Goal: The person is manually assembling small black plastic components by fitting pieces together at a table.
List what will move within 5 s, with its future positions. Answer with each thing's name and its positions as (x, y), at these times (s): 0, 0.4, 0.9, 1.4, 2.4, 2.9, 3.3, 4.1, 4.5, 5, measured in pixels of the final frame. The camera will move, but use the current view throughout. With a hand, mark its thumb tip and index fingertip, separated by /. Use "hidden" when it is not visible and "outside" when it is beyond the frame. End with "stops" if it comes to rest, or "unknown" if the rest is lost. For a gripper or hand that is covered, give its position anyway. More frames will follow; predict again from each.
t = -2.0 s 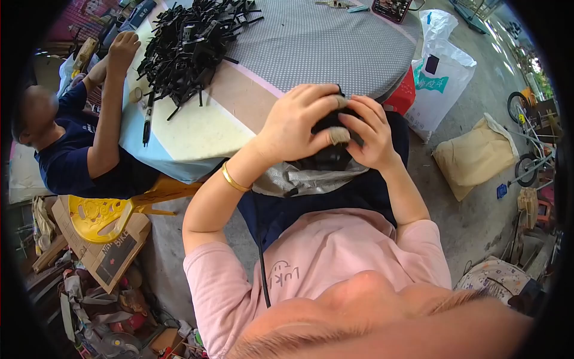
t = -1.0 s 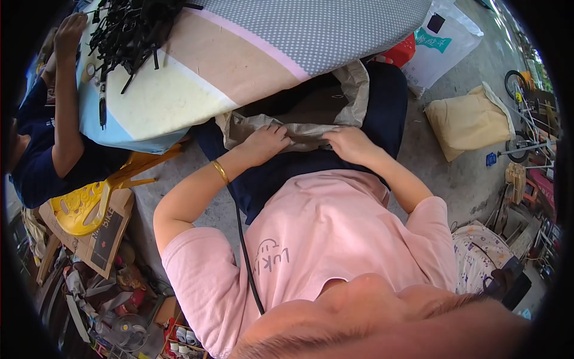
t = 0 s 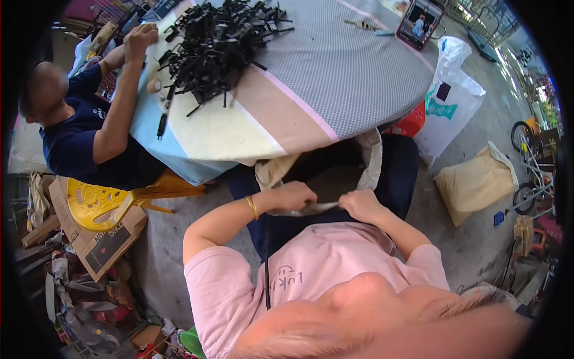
thin metal blade tool: (361, 24) (361, 24) (353, 23) (324, 11) (301, 33) (322, 19) (306, 28) (302, 45) (293, 41) (297, 20)
black plastic buckle piece: hidden hidden hidden hidden (277, 38) (303, 31) (288, 40) (273, 31) (274, 37) (285, 40)
left hand: (303, 205)/(308, 204) (308, 215)/(324, 198) (240, 64)/(209, 45) (274, 40)/(265, 30) (259, 26)/(254, 8) (297, 46)/(282, 9) (289, 51)/(294, 25) (285, 39)/(277, 25) (281, 41)/(276, 29) (297, 52)/(278, 18)
right hand: (340, 207)/(345, 206) (347, 161)/(345, 157) (362, 26)/(361, 25) outside/(315, 2) (278, 47)/(281, 32) (314, 23)/(300, 21) (294, 30)/(284, 28) (288, 31)/(282, 34) (286, 35)/(283, 40) (289, 32)/(291, 28)

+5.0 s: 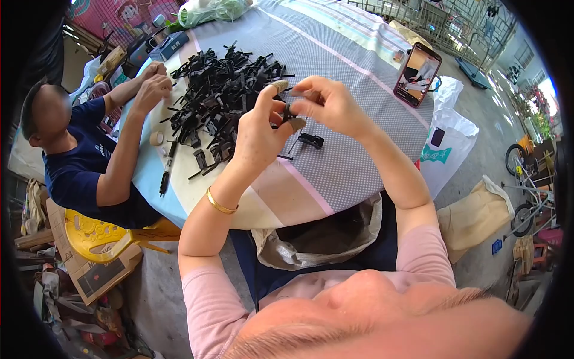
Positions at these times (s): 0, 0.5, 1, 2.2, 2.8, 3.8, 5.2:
thin metal blade tool: (300, 92) (322, 112) (296, 104) (306, 108) (310, 119) (313, 117) (323, 120)
black plastic buckle piece: (288, 113) (299, 115) (279, 98) (321, 178) (321, 173) stops
black plastic buckle piece: (310, 140) (310, 140) (310, 140) (299, 124) (287, 110) (276, 103) (309, 111)
left hand: (298, 124)/(281, 87) (292, 127)/(291, 102) (285, 107)/(274, 98) (317, 184)/(328, 171) (296, 122)/(284, 86) (289, 111)/(282, 95) (282, 152)/(293, 98)
right hand: (292, 106)/(294, 99) (301, 107)/(297, 98) (304, 97)/(293, 101) (308, 117)/(311, 112) (292, 113)/(297, 123) (296, 98)/(290, 104) (311, 97)/(305, 99)

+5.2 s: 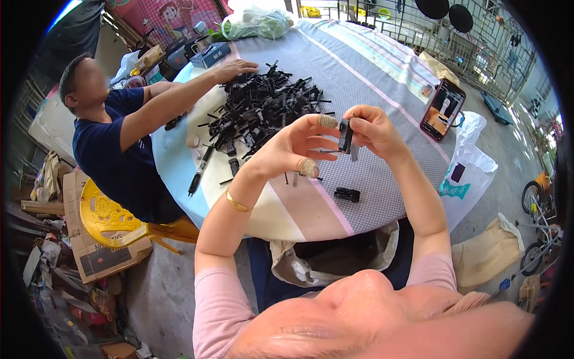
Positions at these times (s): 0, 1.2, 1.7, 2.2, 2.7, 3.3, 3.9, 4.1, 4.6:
thin metal blade tool: (355, 145) (329, 128) (351, 152) (337, 122) (354, 142) (333, 131) (350, 152) (342, 127) (351, 150)
black plastic buckle piece: (344, 136) (318, 123) (315, 136) (344, 182) stops
black plastic buckle piece: hidden hidden hidden (311, 174) (334, 132) (322, 124) (321, 124) (311, 122) (323, 129)
left hand: (317, 170)/(331, 122) (323, 133)/(318, 120) (321, 140)/(318, 131) (308, 181)/(319, 169) (323, 136)/(322, 128) (322, 135)/(318, 123) (315, 132)/(314, 119) (305, 117)/(310, 106) (330, 144)/(328, 121)
right hand: (346, 124)/(341, 124) (332, 128)/(327, 129) (332, 134)/(330, 139) (338, 122)/(338, 124) (336, 127)/(329, 119) (331, 129)/(330, 133) (329, 129)/(328, 132) (333, 131)/(335, 126) (331, 135)/(329, 131)

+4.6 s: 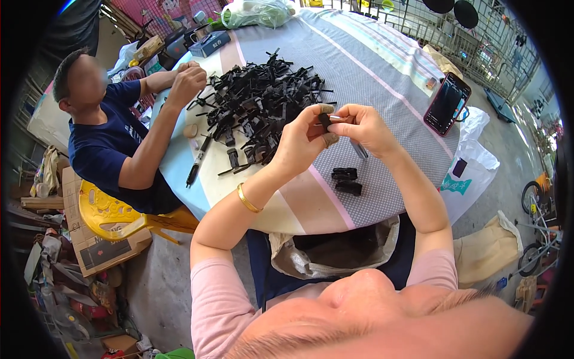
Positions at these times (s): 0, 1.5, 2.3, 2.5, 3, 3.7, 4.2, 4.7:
thin metal blade tool: (353, 142) hidden (336, 123) (342, 113) (327, 121) (337, 120) (347, 140) (331, 119)
black plastic buckle piece: (325, 119) (350, 149) stops
black plastic buckle piece: hidden (315, 118) (323, 128) (314, 117) (313, 116) (325, 129) (327, 129) (317, 112)
left hand: (331, 135)/(329, 112) (345, 162)/(343, 154) (316, 130)/(331, 111) (319, 126)/(325, 111) (322, 125)/(318, 113) (326, 148)/(324, 103) (329, 142)/(326, 134) (320, 124)/(316, 107)
right hand: (332, 125)/(331, 122) (321, 122)/(327, 113) (334, 127)/(323, 111) (335, 119)/(325, 99) (325, 119)/(321, 122) (325, 127)/(328, 120) stops

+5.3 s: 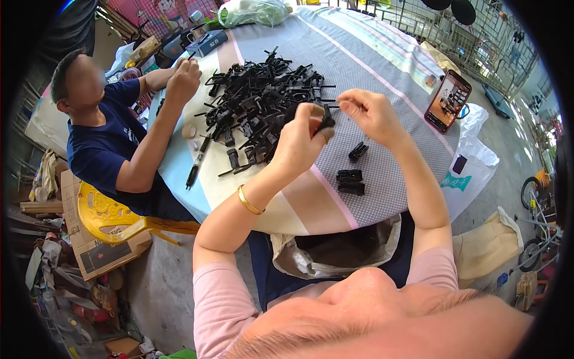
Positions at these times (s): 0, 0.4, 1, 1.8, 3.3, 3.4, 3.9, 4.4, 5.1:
thin metal blade tool: (339, 105) (337, 110) (335, 114) (331, 121) (330, 122) (330, 123) (348, 146) (350, 93) (353, 123)
black plastic buckle piece: (325, 120) (345, 165) (345, 172) stops
black plastic buckle piece: hidden (325, 116) (319, 114) (317, 116) (316, 115) (316, 115) (313, 119) (352, 161) (345, 164)
left hand: (327, 134)/(321, 120) (344, 161)/(345, 141) (328, 129)/(323, 97) (320, 123)/(317, 116) (324, 126)/(317, 109) (324, 126)/(316, 110) (328, 125)/(317, 115) (351, 172)/(357, 146) (315, 108)/(314, 95)
right hand: (340, 106)/(339, 103) (336, 111)/(336, 107) (327, 121)/(329, 131) (329, 119)/(327, 124) (328, 121)/(324, 124) (328, 121)/(324, 124) (329, 119)/(320, 120) (344, 95)/(346, 87) (333, 107)/(333, 104)

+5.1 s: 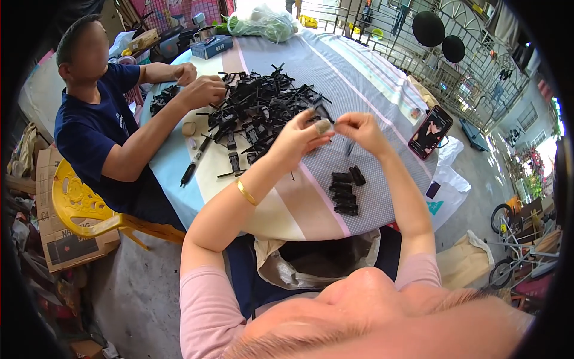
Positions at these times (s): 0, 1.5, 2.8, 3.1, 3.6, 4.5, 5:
thin metal blade tool: (350, 144) (336, 120) (363, 146) (356, 155) (336, 136) (340, 126) (334, 133)
black plastic buckle piece: (321, 115) (317, 128) (343, 134) (334, 144) (323, 131) (327, 159) (334, 173)
left hand: (322, 125)/(318, 114) (322, 137)/(321, 114) (329, 144)/(333, 127) (332, 150)/(330, 146) (323, 139)/(325, 127) (331, 165)/(323, 148) (326, 150)/(330, 107)
right hand: (335, 127)/(334, 125) (338, 125)/(338, 124) (347, 125)/(345, 123) (337, 147)/(333, 138) (340, 134)/(336, 135) (335, 134)/(339, 126) (332, 136)/(332, 140)

